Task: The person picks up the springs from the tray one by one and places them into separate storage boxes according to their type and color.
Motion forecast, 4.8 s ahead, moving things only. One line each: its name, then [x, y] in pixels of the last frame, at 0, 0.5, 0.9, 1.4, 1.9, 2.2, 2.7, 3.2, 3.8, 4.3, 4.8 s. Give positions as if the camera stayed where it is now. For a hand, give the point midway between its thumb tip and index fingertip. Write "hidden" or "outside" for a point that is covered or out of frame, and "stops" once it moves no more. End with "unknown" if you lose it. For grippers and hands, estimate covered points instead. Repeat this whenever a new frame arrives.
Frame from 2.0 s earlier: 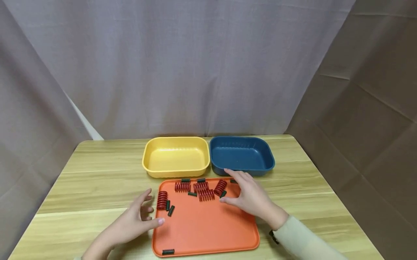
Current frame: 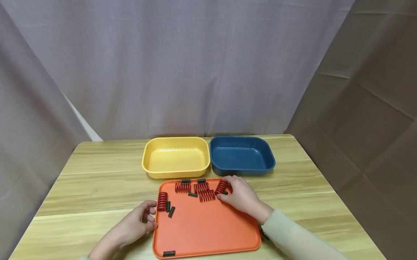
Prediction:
large red spring: [221, 187] [225, 184] [228, 178] [237, 159] [246, 154] [247, 157] [244, 162] [243, 166] stops
right hand: [226, 187] [232, 184] [235, 178] [243, 159] [252, 154] [253, 157] [253, 155] [251, 154] [233, 170] [219, 192] [216, 195]

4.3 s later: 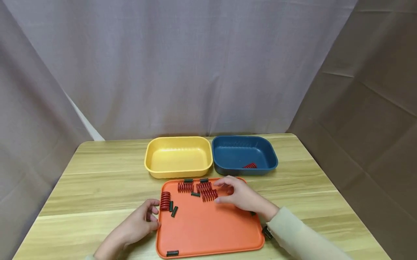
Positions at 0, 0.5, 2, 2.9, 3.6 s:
large red spring: [209, 196] [209, 196] [215, 202] [232, 159] [232, 153]
right hand: [222, 191] [219, 195] [224, 203] [240, 162] [239, 155]

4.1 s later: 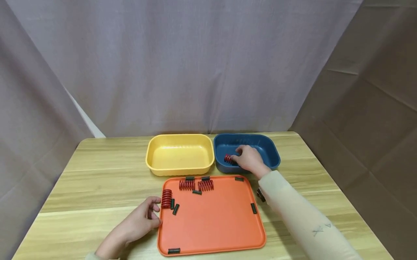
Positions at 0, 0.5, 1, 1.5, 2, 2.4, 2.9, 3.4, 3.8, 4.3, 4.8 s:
small dark green spring: [253, 208] [253, 208] [253, 208] [253, 208] [253, 206] [253, 206] [252, 203] [245, 192] [226, 171] [207, 156] [197, 155]
right hand: [240, 154] [242, 158] [250, 185] [255, 198] [255, 203] [255, 204] [255, 203] [248, 192] [232, 171] [212, 154] [202, 153]

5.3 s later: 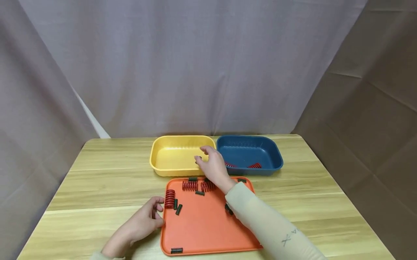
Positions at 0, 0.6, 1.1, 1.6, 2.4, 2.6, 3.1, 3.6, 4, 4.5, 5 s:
small dark green spring: [199, 160] [208, 165] stops
small dark green spring: [242, 181] [242, 181] [242, 181] [242, 181] [242, 181] [242, 181] [241, 181] [243, 185] [242, 187] [237, 179] [222, 169]
right hand: [204, 152] [216, 155] [225, 167] [243, 176] [247, 182] [247, 182] [246, 184] [249, 187] [249, 187] [244, 179] [230, 169]

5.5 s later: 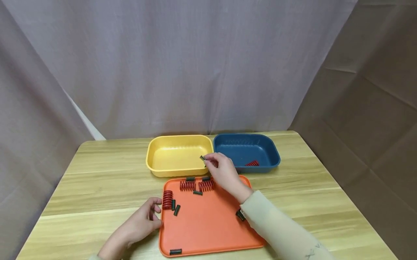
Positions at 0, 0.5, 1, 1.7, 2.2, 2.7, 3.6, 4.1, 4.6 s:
small dark green spring: [203, 158] [192, 153] [191, 153] hidden hidden hidden hidden hidden hidden
right hand: [211, 160] [200, 154] [199, 154] [201, 153] [210, 170] [215, 180] [215, 186] stops

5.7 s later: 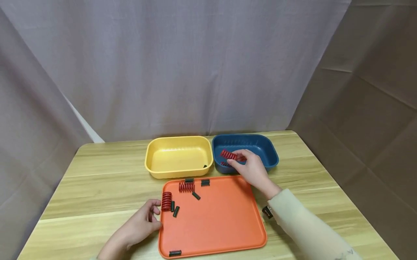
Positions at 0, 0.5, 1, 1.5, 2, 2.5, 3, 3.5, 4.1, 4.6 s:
right hand: [237, 157] [242, 153] [240, 154] [241, 152] [237, 153] [225, 166] [215, 181] [212, 183] [211, 187] [209, 189]

